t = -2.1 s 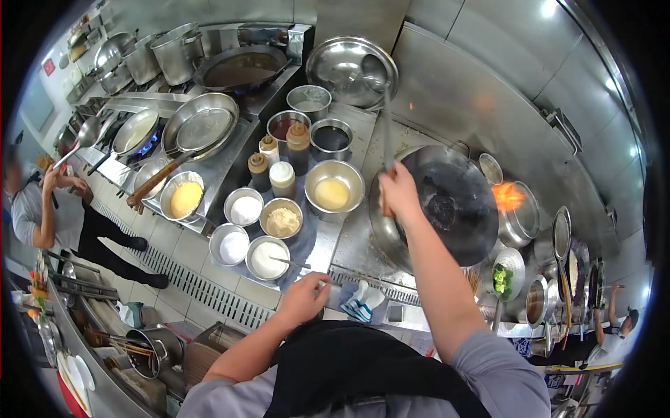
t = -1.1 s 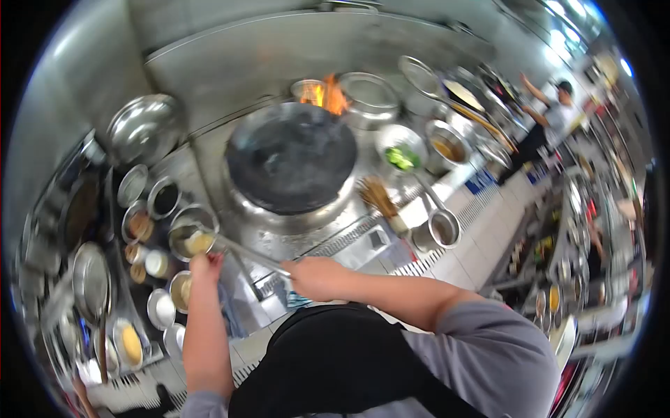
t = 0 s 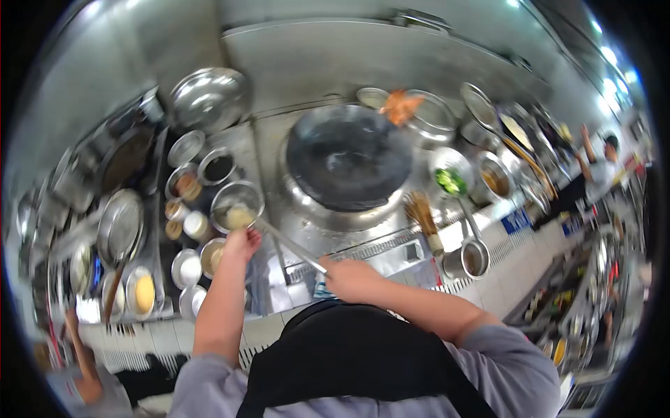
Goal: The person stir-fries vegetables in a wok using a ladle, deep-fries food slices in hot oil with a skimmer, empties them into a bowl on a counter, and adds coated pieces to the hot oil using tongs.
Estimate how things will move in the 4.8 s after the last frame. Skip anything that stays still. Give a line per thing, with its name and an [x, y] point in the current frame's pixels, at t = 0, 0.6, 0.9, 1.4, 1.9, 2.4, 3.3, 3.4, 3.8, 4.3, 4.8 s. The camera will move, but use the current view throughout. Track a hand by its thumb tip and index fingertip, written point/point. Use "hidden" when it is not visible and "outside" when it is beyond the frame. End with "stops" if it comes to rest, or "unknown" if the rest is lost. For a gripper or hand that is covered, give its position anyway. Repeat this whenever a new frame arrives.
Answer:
long steel ladle with wooden handle: [285, 240] [272, 233] [276, 227] [273, 224] [274, 221] [278, 223] [284, 225] [280, 224] [278, 222] [290, 219] [381, 184]
left hand: [243, 224]/[249, 229] [243, 224]/[249, 229] [243, 222]/[246, 225] [255, 217]/[254, 212] [249, 221]/[252, 220] [274, 263]/[278, 262] [290, 275]/[295, 276] [287, 274]/[292, 276] [287, 274]/[292, 275] [298, 268]/[302, 267] [378, 231]/[374, 220]
right hand: [331, 277]/[324, 260] [323, 272]/[319, 257] [324, 267]/[323, 255] [329, 267]/[327, 252] [329, 266]/[322, 255] [326, 258]/[324, 260] [330, 256]/[329, 259] [327, 256]/[327, 259] [325, 258]/[324, 260] [338, 244]/[327, 248] [404, 223]/[404, 225]

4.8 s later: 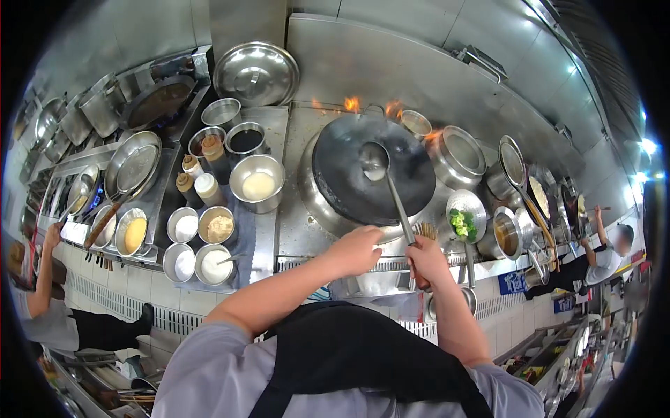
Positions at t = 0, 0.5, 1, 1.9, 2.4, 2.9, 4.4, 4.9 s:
long steel ladle with wooden handle: [398, 204] [424, 198] [434, 212] [438, 199] [429, 191] [417, 197] [414, 203] [414, 203]
blue and white striped towel: [312, 282] [312, 282] [312, 282] [326, 287] [362, 300] [374, 314] [374, 318] [390, 236]
perforated steel strainer with handle: [465, 216] [465, 216] [465, 216] [465, 216] [465, 216] [465, 216] [466, 193] [471, 218]
left hand: [380, 249]/[380, 237] [418, 226]/[402, 230] [414, 228]/[405, 222] [318, 279]/[313, 277] [358, 284]/[365, 282] [373, 297]/[377, 299] [371, 299]/[379, 303] [378, 215]/[396, 230]
right hand: [408, 249]/[407, 251] [443, 236]/[442, 237] [463, 242]/[460, 244] [461, 237]/[461, 242] [446, 228]/[446, 231] [442, 238]/[442, 225] [476, 257]/[475, 254] [456, 230]/[461, 220]

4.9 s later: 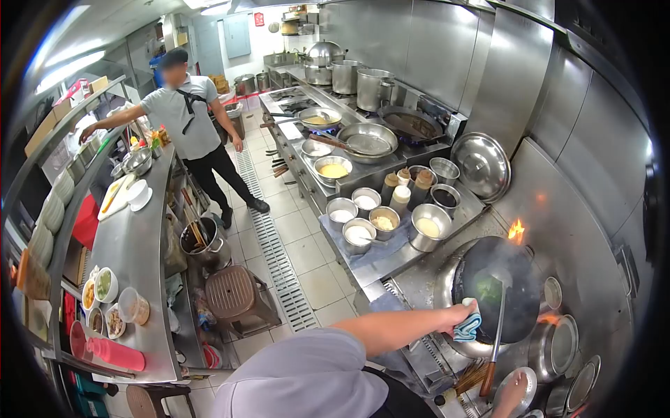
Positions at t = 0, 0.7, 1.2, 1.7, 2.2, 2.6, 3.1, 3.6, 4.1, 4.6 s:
long steel ladle with wooden handle: [499, 324] [504, 338] [508, 342] [511, 345] [510, 317] [514, 321] [520, 367] [483, 361] outside hidden
black wok with loop handles: [496, 289] [499, 292] [495, 295] [498, 289] [495, 296] [494, 295] [491, 296] [491, 331] outside hidden
blue and white striped towel: [467, 321] [479, 327] [483, 330] [473, 321] [466, 336] [474, 330] [475, 318] [456, 337] outside hidden
green broccoli pieces: [487, 289] [487, 289] [492, 291] [499, 292] [510, 291] [492, 283] [498, 293] [499, 322] outside hidden
left hand: [475, 300]/[474, 322] [480, 311]/[477, 325] [482, 319]/[482, 322] [481, 311]/[480, 314] [470, 329]/[470, 332] [476, 323]/[475, 327] [473, 309]/[472, 311] [456, 331]/[453, 334] outside unknown
right hand: [505, 365]/[515, 364] [488, 371]/[487, 376] [504, 381]/[508, 374] [520, 385]/[527, 363] [512, 362]/[518, 343] [524, 360]/[527, 341] [513, 400]/[512, 399] [478, 376]/[473, 380] unknown

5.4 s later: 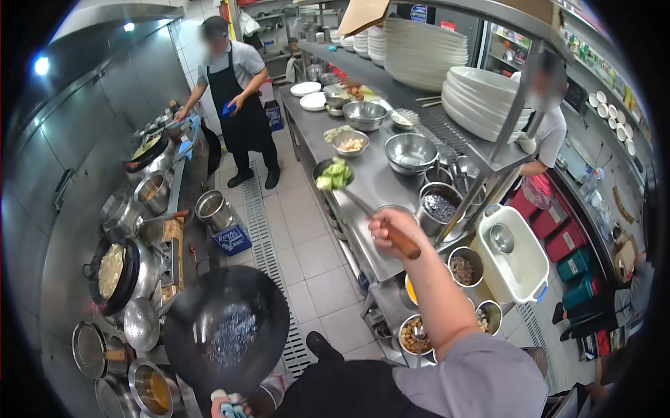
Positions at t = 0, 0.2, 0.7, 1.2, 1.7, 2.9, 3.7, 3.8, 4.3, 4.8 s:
long steel ladle with wooden handle: [362, 204] [356, 172] [378, 165] [413, 172] [296, 252] [122, 408] hidden hidden outside outside
black wok with loop handles: [227, 329] [221, 289] [213, 238] [219, 245] [197, 320] hidden hidden hidden hidden hidden
blue and white striped towel: [227, 405] [212, 362] [199, 268] [204, 313] [229, 411] hidden hidden hidden hidden hidden
green broccoli pieces: [334, 175] [334, 140] [356, 127] [406, 156] stops
left hand: [215, 388]/[220, 389] [195, 329]/[197, 332] [195, 231]/[200, 237] [193, 290]/[197, 291] [206, 404]/[208, 400] unknown
right hand: [376, 214]/[377, 218] [362, 182]/[361, 185] [390, 167]/[389, 169] [410, 193]/[416, 181] [329, 312]/[330, 308] outside unknown

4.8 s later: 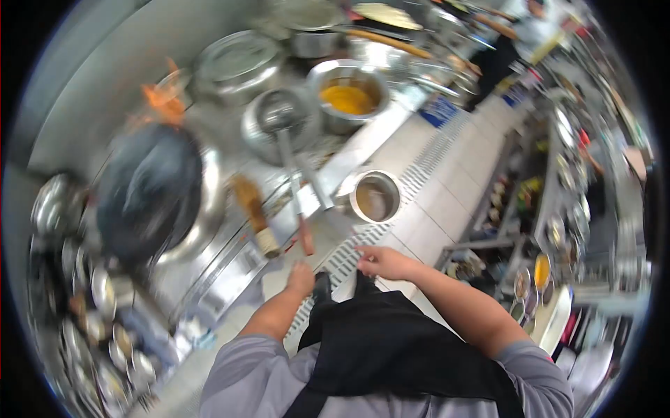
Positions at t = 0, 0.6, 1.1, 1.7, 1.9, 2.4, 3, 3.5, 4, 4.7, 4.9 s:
fine mesh skimmer with metal handle: [306, 11] [306, 11] [306, 11] [311, 12] [356, 3] outside outside outside outside [394, 1] outside
left hand: [308, 280]/[306, 272] [310, 286]/[306, 277] [440, 193]/[428, 188] [395, 29]/[392, 29] [440, 38]/[440, 40] [492, 61]/[490, 65] [486, 164]/[485, 172] [473, 186]/[472, 192] [477, 209]/[476, 214] [476, 185]/[474, 191] [475, 191]/[474, 196]
right hand: [362, 264]/[361, 246] [462, 315]/[460, 309] [511, 210]/[505, 204] [507, 143]/[502, 141] [497, 93]/[491, 90] [475, 14]/[471, 14] outside [470, 4]/[465, 3] outside [460, 14]/[462, 15] [476, 8]/[472, 8]

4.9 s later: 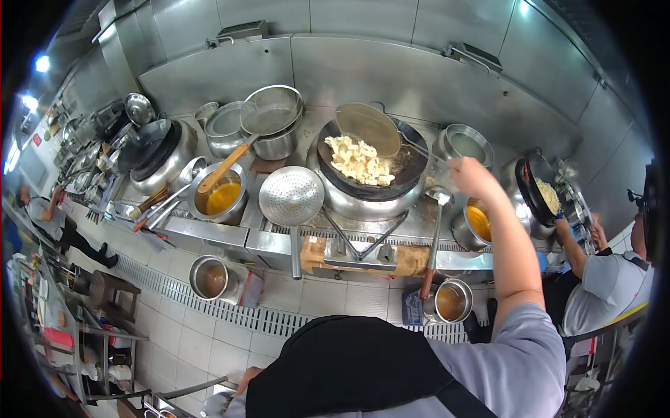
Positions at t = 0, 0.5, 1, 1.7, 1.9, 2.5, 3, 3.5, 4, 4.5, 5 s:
fine mesh skimmer with metal handle: [367, 130] [350, 135] [356, 109] [375, 113] [377, 123] [377, 106] [367, 116] [395, 107] [368, 149] [351, 130] [343, 138]
left hand: [265, 373]/[261, 374] [261, 379]/[257, 379] [262, 381]/[258, 382] [266, 372]/[261, 373] [268, 373]/[263, 372] [265, 374]/[263, 371] [268, 387]/[266, 383] [270, 381]/[271, 385] [266, 377]/[265, 380] [255, 366]/[253, 372] [252, 354]/[253, 358]
right hand: [454, 172]/[453, 171] [444, 155]/[440, 153] [427, 135]/[425, 136] [439, 123]/[437, 122] [428, 136]/[428, 135] [438, 118]/[437, 119] [433, 120]/[434, 121] [462, 125]/[464, 125] [417, 189]/[419, 190] [448, 184]/[453, 191] [442, 177]/[445, 176]

